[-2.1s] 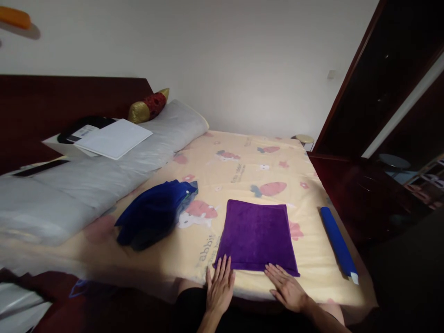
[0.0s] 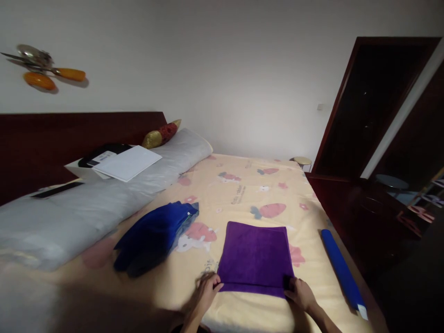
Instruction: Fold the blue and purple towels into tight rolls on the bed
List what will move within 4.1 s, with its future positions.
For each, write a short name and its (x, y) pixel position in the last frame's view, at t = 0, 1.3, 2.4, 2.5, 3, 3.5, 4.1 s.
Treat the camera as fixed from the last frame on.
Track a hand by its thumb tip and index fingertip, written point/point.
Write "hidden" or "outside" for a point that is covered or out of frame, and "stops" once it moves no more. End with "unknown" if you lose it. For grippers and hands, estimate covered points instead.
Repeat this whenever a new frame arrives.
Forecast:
left hand: (220, 284)/(220, 285) (246, 286)/(252, 281) (233, 283)/(240, 271) (229, 283)/(236, 270) (227, 280)/(230, 269) (231, 297)/(242, 283) (218, 284)/(222, 280)
right hand: (289, 292)/(290, 292) (264, 295)/(261, 282) (273, 288)/(274, 274) (275, 289)/(276, 273) (281, 284)/(281, 272) (276, 299)/(269, 286) (286, 288)/(280, 283)

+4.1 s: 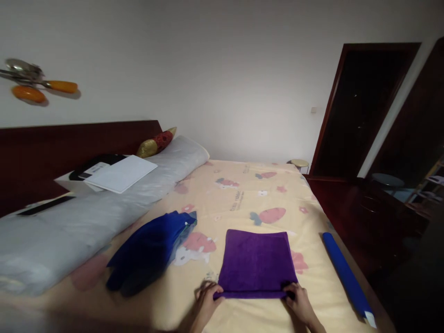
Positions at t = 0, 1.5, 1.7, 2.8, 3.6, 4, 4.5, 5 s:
purple towel: (257, 265) (258, 262) (258, 261) (258, 263) (257, 262) (257, 258) stops
left hand: (219, 298)/(223, 294) (233, 286)/(238, 278) (227, 285)/(230, 277) (232, 287)/(236, 274) (234, 295)/(249, 282) (237, 281)/(245, 275) (236, 277)/(241, 269) (247, 275)/(251, 268)
right hand: (290, 298)/(284, 292) (281, 287)/(278, 277) (289, 287)/(286, 277) (283, 284)/(282, 274) (277, 292)/(270, 284) (276, 280)/(269, 274) (274, 277)/(269, 268) (268, 274)/(263, 268)

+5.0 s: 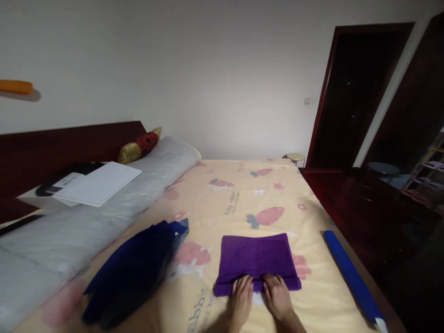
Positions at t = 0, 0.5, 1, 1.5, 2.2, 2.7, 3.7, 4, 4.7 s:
left hand: (246, 289)/(250, 279) (252, 289)/(256, 277) (248, 288)/(250, 276) (227, 284)/(230, 275) (243, 281)/(245, 273) (220, 282)/(223, 275) (249, 278)/(253, 268) (230, 279)/(230, 268) (227, 275)/(228, 263)
right hand: (269, 285)/(264, 278) (261, 287)/(256, 277) (265, 285)/(262, 275) (278, 281)/(277, 270) (267, 279)/(266, 270) (285, 276)/(284, 268) (253, 282)/(250, 271) (281, 272)/(282, 262) (284, 272)/(286, 261)

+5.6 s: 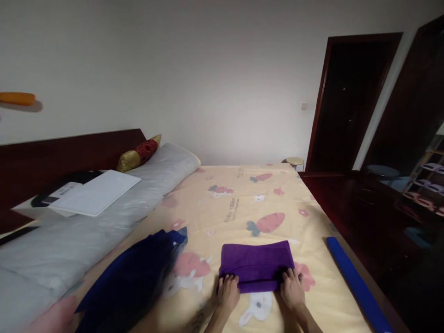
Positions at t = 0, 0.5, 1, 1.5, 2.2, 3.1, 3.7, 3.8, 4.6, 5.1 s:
left hand: (232, 288)/(238, 278) (236, 280)/(239, 271) (240, 279)/(244, 270) (253, 279)/(256, 270) (247, 279)/(250, 270) (261, 280)/(263, 268) (260, 281)/(262, 268) (260, 281)/(262, 268) (237, 280)/(239, 268) (225, 293)/(238, 278)
right hand: (287, 283)/(282, 278) (279, 275)/(279, 267) (273, 274)/(270, 268) (264, 278)/(261, 270) (282, 264)/(280, 262) (288, 254)/(288, 248) (291, 248)/(290, 251) (291, 248)/(291, 250) (277, 274)/(275, 264) (283, 286)/(274, 276)

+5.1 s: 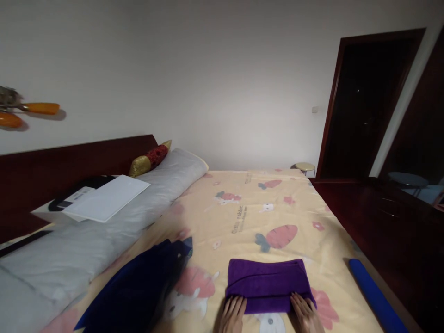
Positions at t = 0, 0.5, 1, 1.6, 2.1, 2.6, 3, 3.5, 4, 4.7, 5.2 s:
purple towel: (268, 287) (268, 292) (268, 293) (267, 295) (267, 297) (268, 294) (267, 293) (266, 289) (265, 282) (261, 281) outside
left hand: (232, 319)/(247, 301) (239, 312)/(247, 300) (259, 310)/(265, 300) (228, 283)/(229, 273) (228, 278)/(230, 277) (229, 273)/(231, 267) (254, 324)/(260, 299) (237, 311)/(243, 289) (256, 294)/(262, 277) (229, 297)/(240, 278) outside/(240, 332)
right hand: (299, 316)/(287, 302) (298, 310)/(289, 294) (279, 317)/(266, 300) (304, 277)/(300, 270) (303, 273)/(302, 273) (302, 271)/(300, 271) (291, 318)/(280, 297) (298, 299)/(293, 289) (276, 295)/(266, 275) (291, 287)/(284, 272) outside/(302, 331)

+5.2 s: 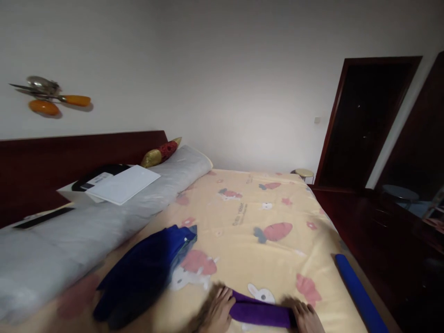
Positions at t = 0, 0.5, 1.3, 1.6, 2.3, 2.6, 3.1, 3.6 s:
purple towel: (262, 313) (266, 322) (267, 318) (265, 312) (290, 322) outside (338, 312) (342, 242)
left hand: (227, 316)/(236, 305) (248, 327)/(258, 305) (230, 327)/(240, 301) (227, 320)/(236, 300) outside/(280, 331) outside outside/(279, 332) outside
right hand: (297, 325)/(289, 311) outside/(270, 308) (305, 330)/(296, 305) (308, 324)/(296, 303) (301, 309)/(293, 309) (319, 314)/(308, 311) (343, 270)/(338, 266) (357, 236)/(350, 229)

